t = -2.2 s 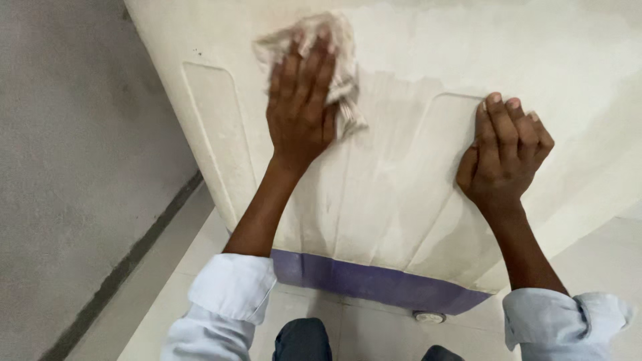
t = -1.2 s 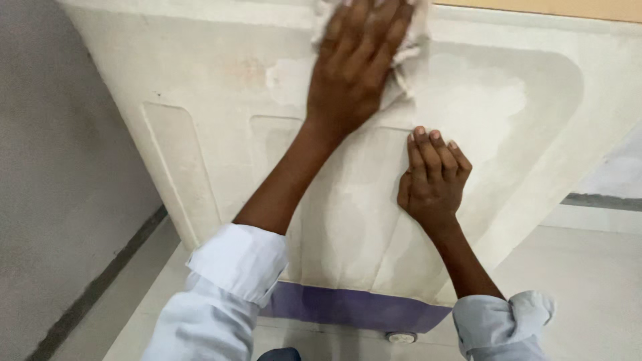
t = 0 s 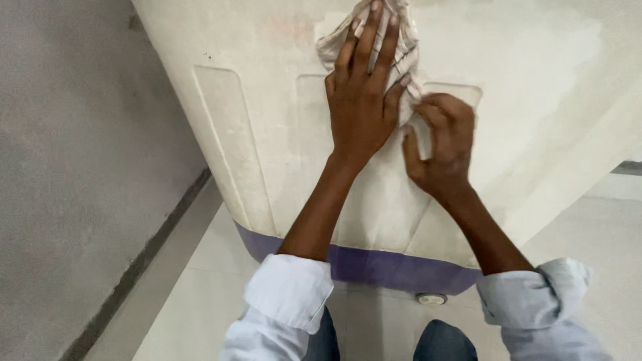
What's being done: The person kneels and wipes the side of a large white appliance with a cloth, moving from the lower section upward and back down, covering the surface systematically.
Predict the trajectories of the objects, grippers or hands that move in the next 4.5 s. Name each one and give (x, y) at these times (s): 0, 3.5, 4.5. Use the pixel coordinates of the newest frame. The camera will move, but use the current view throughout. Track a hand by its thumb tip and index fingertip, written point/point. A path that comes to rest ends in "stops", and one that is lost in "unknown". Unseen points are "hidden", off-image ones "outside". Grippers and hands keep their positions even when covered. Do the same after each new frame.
off-white cleaning cloth: (376, 55) (523, 21) outside
left hand: (393, 82)/(392, 30) (361, 12)/outside (359, 11)/outside
right hand: (419, 130)/(422, 103) outside outside

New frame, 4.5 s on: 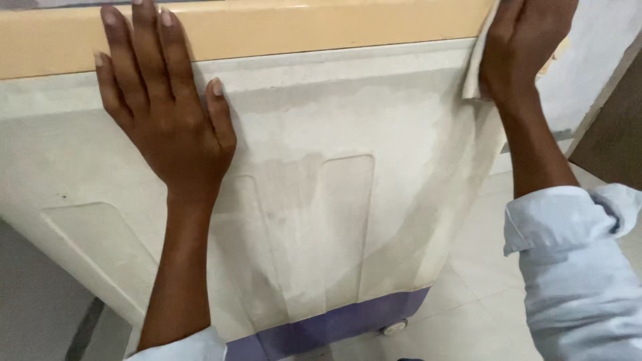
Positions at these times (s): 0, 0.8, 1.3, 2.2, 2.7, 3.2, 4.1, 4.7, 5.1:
off-white cleaning cloth: (490, 48) (302, 44) (299, 40) (321, 59) (308, 68) (282, 88) (245, 117) (283, 148) (285, 138)
left hand: (203, 75)/(166, 16) (190, 59)/outside outside unknown
right hand: outside (251, 21)/outside (254, 22)/outside (262, 32)/outside (277, 49)/(264, 1) unknown

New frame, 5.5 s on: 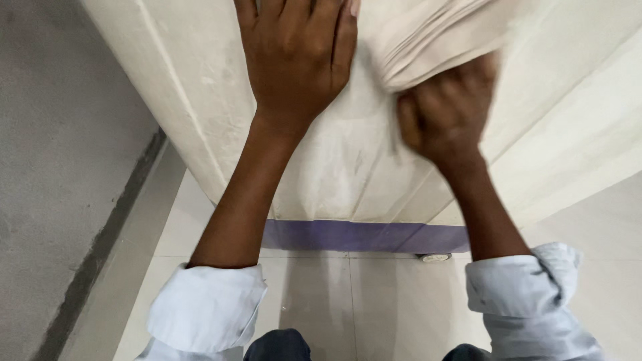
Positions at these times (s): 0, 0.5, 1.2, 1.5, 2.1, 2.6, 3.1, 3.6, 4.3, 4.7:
off-white cleaning cloth: (441, 45) (396, 111) (457, 85) (401, 101) (382, 123) (361, 152) (357, 177) (363, 184) (379, 178) (407, 197)
left hand: (340, 8)/outside (336, 36)/(326, 14) (332, 76)/(329, 32) (326, 86)/(322, 42) (323, 91)/(318, 49) (321, 92)/(314, 50) (319, 95)/(310, 54) (319, 95)/(309, 53) (322, 92)/(308, 61) (340, 97)/(331, 72)
right hand: (408, 98)/(412, 79) (368, 144)/(373, 137) (410, 120)/(417, 97) (344, 139)/(365, 112) (369, 140)/(364, 134) (357, 169)/(348, 162) (352, 189)/(341, 180) (364, 195)/(351, 186) (396, 193)/(375, 190) (400, 220)/(384, 198)

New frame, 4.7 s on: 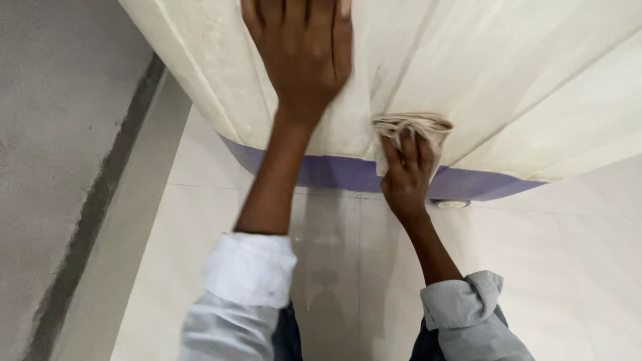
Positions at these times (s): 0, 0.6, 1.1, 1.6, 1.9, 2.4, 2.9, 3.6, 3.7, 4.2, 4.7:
off-white cleaning cloth: (411, 132) (394, 147) (458, 127) (396, 141) (432, 139) (399, 148) (364, 168) (389, 172) (392, 164) (375, 173) (397, 175)
left hand: (342, 1)/outside (329, 141)/(315, 114) (323, 144)/(318, 116) (318, 142)/(312, 113) (316, 142)/(312, 114) (316, 144)/(316, 116) (317, 146)/(313, 119) (331, 141)/(323, 116) (331, 140)/(324, 115) (328, 140)/(320, 116) (326, 141)/(320, 117)
right hand: (401, 157)/(386, 133) (394, 150)/(392, 135) (462, 136)/(463, 111) (393, 149)/(389, 138) (441, 140)/(447, 127) (410, 150)/(409, 138) (368, 179)/(361, 166) (398, 169)/(409, 160) (405, 163)/(416, 156) (371, 175)/(387, 164) (404, 171)/(419, 165)

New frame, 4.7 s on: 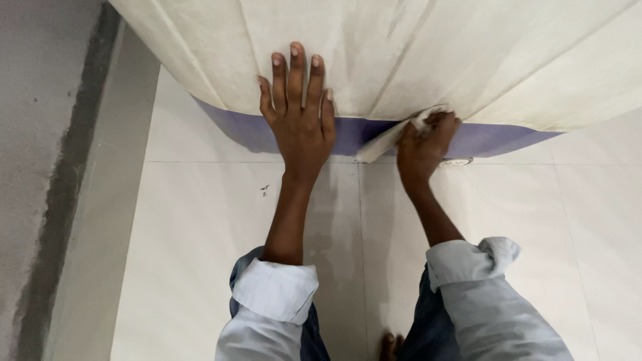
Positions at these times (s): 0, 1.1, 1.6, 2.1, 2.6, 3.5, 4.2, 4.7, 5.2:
off-white cleaning cloth: (406, 128) (363, 133) (376, 101) (363, 92) (356, 117) (362, 129) outside outside outside
left hand: (325, 90)/(318, 57) (327, 93)/(313, 55) (346, 104)/(319, 56) (317, 89)/(292, 73) (293, 105)/(296, 75) (301, 90)/(234, 52) (286, 71)/(223, 22) outside outside
right hand: (414, 123)/(432, 115) (368, 126)/(378, 123) (402, 93)/(407, 84) (345, 116)/(339, 99) (354, 143)/(341, 131) (369, 146)/(345, 138) outside outside unknown

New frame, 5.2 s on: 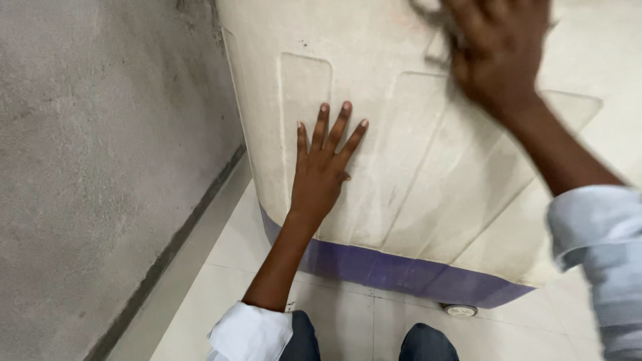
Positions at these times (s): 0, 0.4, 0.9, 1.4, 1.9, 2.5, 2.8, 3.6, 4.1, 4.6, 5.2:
off-white cleaning cloth: (391, 123) (401, 85) (366, 157) (349, 209) (341, 228) (350, 206) (375, 235) (341, 168) (368, 163) (346, 191) (341, 176)
left hand: (347, 173)/(365, 121) (344, 185)/(316, 150) (333, 239)/(300, 218) (323, 272)/(298, 243) (313, 270)/(293, 251) (308, 255)/(286, 246) (309, 252)/(286, 240) (308, 246)/(280, 234) stops

